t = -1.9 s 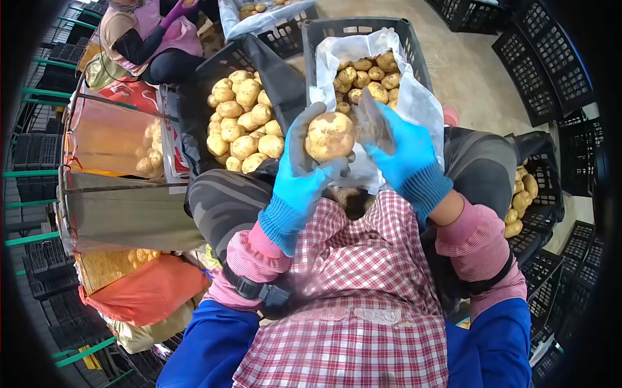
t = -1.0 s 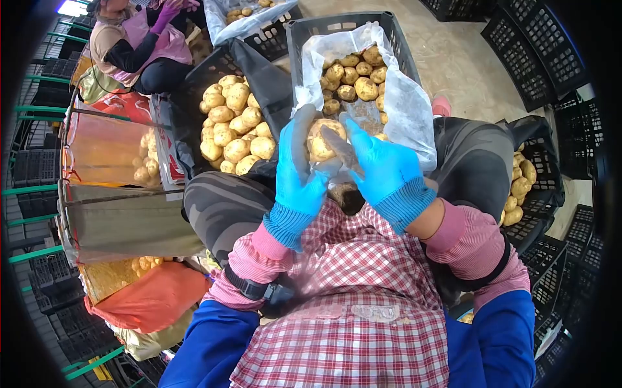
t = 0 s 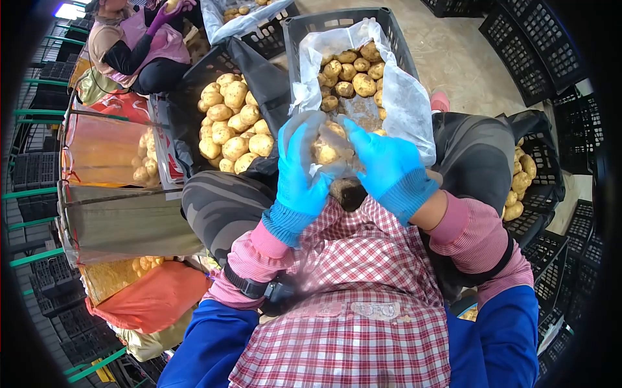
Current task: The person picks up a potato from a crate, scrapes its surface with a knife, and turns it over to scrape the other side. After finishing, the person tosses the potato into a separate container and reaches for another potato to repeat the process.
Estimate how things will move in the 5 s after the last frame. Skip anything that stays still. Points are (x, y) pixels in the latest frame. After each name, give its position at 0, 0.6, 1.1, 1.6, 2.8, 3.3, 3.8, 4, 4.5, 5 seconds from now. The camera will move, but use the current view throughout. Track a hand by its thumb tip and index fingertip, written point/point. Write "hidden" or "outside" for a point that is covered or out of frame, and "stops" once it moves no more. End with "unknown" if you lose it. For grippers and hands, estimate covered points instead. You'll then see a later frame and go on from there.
wooden-handled knife: (358, 157) (353, 157) (363, 140) (385, 154) (371, 127) (352, 152) (364, 137) (357, 148) (389, 150) (371, 162)
round yellow potato: (329, 144) (326, 144) (323, 139) (323, 141) (318, 136) (318, 136) (323, 134) (320, 133) (333, 133) (326, 134)
left hand: (346, 162)/(320, 115) (337, 158)/(316, 119) (343, 159)/(312, 115) (343, 169)/(317, 114) (319, 164)/(312, 108) (326, 162)/(311, 112) (328, 162)/(318, 111) (329, 161)/(314, 111) (321, 156)/(323, 109) (327, 151)/(310, 112)
right hand: (354, 163)/(349, 122) (357, 159)/(345, 120) (353, 150)/(357, 110) (347, 136)/(340, 122) (346, 136)/(346, 106) (354, 146)/(344, 116) (352, 146)/(355, 99) (356, 147)/(351, 108) (361, 115)/(347, 119) (356, 119)/(325, 105)

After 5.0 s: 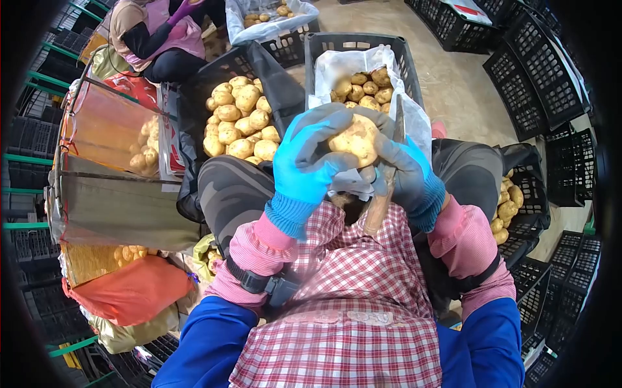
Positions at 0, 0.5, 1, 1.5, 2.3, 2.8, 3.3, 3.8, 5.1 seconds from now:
wooden-handled knife: (389, 170) (383, 163) (380, 172) (397, 157) (386, 164) (377, 166) (425, 146) (473, 106) (361, 181)
round yellow potato: (354, 141) (340, 132) (347, 141) (353, 133) (337, 157) (330, 153) (236, 135) hidden hidden
small brownish potato: (337, 119) (337, 119) (337, 119) (337, 119) (337, 119) (337, 119) (337, 119) (330, 111) (323, 187)
left hand: (354, 155)/(343, 120) (353, 160)/(331, 107) (341, 167)/(332, 146) (341, 176)/(323, 144) (306, 157)/(336, 127) (333, 186)/(310, 127) (229, 131)/(241, 123) (345, 124)/(339, 116) (329, 179)/(323, 161)
right hand: (383, 131)/(353, 116) (368, 133)/(351, 114) (374, 141)/(349, 116) (357, 164)/(364, 105) (351, 157)/(347, 131) (361, 133)/(344, 127) (402, 127)/(391, 130) (460, 98)/(446, 110) (362, 186)/(350, 156)

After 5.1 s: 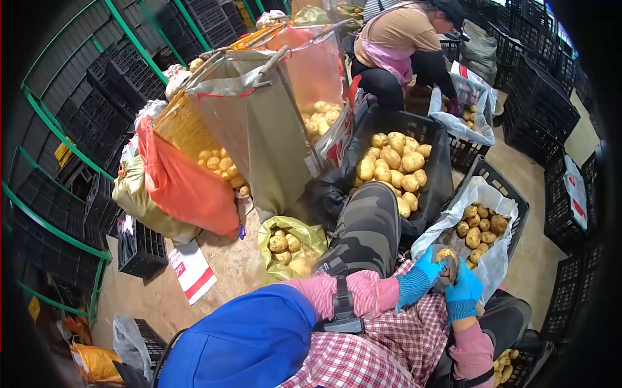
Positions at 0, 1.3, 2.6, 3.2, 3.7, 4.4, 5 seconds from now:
wooden-handled knife: (455, 276) (546, 273) (510, 284) (500, 277) (493, 275) (493, 277) (502, 288)
large oval yellow potato: hidden hidden (483, 251) (482, 242) (481, 241) (481, 236) (475, 242)
left hand: (450, 259)/(450, 246) (447, 285)/(451, 284) (491, 269)/(503, 221) (496, 236)/(488, 224) (492, 239)/(482, 221) (495, 253)/(481, 213) (492, 261)/(492, 219)
right hand: (452, 280)/(462, 256) (557, 256)/(538, 260) (503, 275)/(515, 253) (497, 271)/(510, 252) (494, 273)/(507, 255) (495, 278)/(505, 262) (509, 263)/(507, 251)

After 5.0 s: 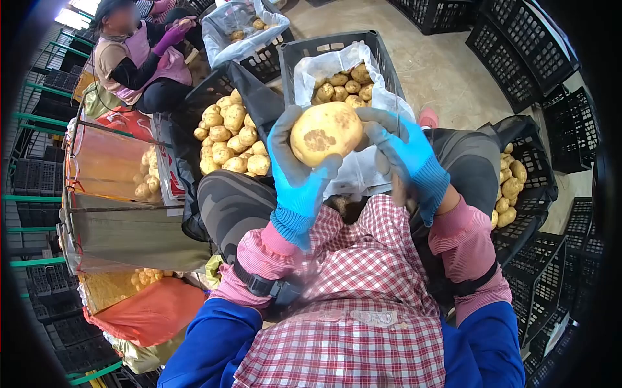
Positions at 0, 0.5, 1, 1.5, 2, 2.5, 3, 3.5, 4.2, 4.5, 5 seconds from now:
wooden-handled knife: (398, 155) (391, 154) (389, 158) (384, 157) (373, 174) (369, 152) (452, 166) (541, 206) (440, 88) (396, 121) (359, 164)
large oval yellow potato: (326, 134) (334, 138) (333, 139) (326, 136) (339, 145) (309, 148) (444, 110) (496, 156) stops
smooth yellow potato: hidden hidden hidden hidden hidden hidden hidden hidden (347, 77) (319, 118) (272, 179)
left hand: (335, 156)/(292, 113) (310, 139)/(310, 110) (351, 179)/(297, 107) (345, 174)/(289, 103) (358, 178)/(294, 104) (326, 185)/(295, 115) (380, 89)/(369, 71) (334, 124)/(332, 118) (338, 72)/(359, 82) (285, 98)/(331, 94) (324, 184)/(278, 119)
right hand: (372, 127)/(363, 111) (351, 159)/(357, 111) (367, 145)/(353, 110) (364, 137)/(349, 115) (364, 142)/(340, 144) (357, 122)/(343, 116) (474, 127)/(433, 115) (539, 196)/(542, 185) (424, 72)/(414, 76) (367, 113)/(361, 101) (326, 160)/(318, 123)

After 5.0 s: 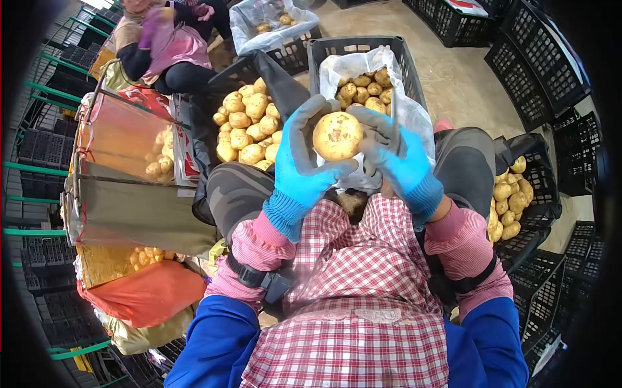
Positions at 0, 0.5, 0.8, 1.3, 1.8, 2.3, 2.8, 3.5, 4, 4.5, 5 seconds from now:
wooden-handled knife: (393, 150) (390, 140) (397, 147) (380, 151) (368, 170) (394, 155) (386, 165) (389, 150) (389, 156) (399, 154) (550, 181)
smooth yellow potato: (337, 137) (340, 133) (339, 136) (338, 140) (330, 153) (353, 136) (353, 136) (339, 139) (343, 137) (348, 138) (548, 143)
left hand: (359, 166)/(318, 102) (361, 163)/(322, 99) (362, 168)/(318, 102) (352, 162)/(320, 102) (340, 170)/(318, 117) (360, 167)/(338, 107) (363, 165)/(340, 116) (324, 146)/(331, 115) (344, 167)/(327, 112) (325, 145)/(333, 111) (351, 96)/(362, 88)
right hand: (366, 141)/(356, 110) (361, 141)/(352, 111) (365, 148)/(361, 112) (377, 149)/(369, 122) (368, 168)/(357, 145) (371, 129)/(355, 118) (382, 121)/(352, 141) (348, 166)/(350, 109) (361, 163)/(353, 111) (356, 170)/(357, 107) (543, 157)/(548, 142)

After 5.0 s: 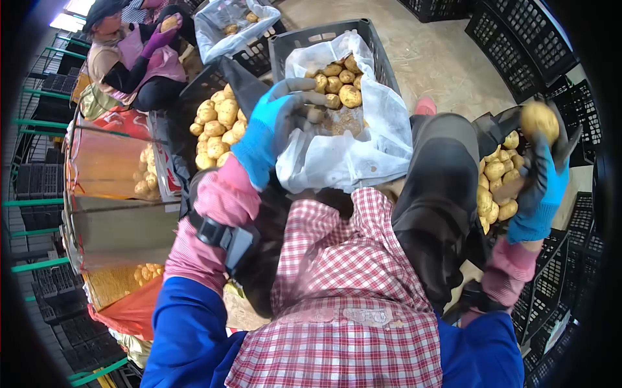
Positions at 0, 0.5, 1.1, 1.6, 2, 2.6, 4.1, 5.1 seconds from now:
wooden-handled knife: (544, 167) (557, 171) (394, 150) (374, 242) (386, 235) (387, 245) (432, 60) (328, 127)
oblong dirt-spotted potato: (316, 114) (330, 114) (350, 114) (348, 196) (365, 201) (364, 195) hidden (199, 144)
mud-patched yellow potato: (320, 82) (320, 82) (320, 82) (320, 82) (320, 82) (320, 82) (319, 81) (286, 114)
left hand: (301, 97)/(314, 86) (320, 130)/(320, 121) (356, 135)/(347, 78) (303, 154)/(337, 165) (357, 189)/(358, 175) (345, 205)/(339, 170) (333, 79)/(306, 88) (271, 118)/(284, 96)
right hand: (534, 139)/(540, 120) (509, 147)/(498, 141) (378, 108)/(362, 103) (373, 209)/(343, 207) (378, 200)/(361, 209) (386, 200)/(360, 209) (437, 35)/(407, 50) (330, 133)/(311, 94)

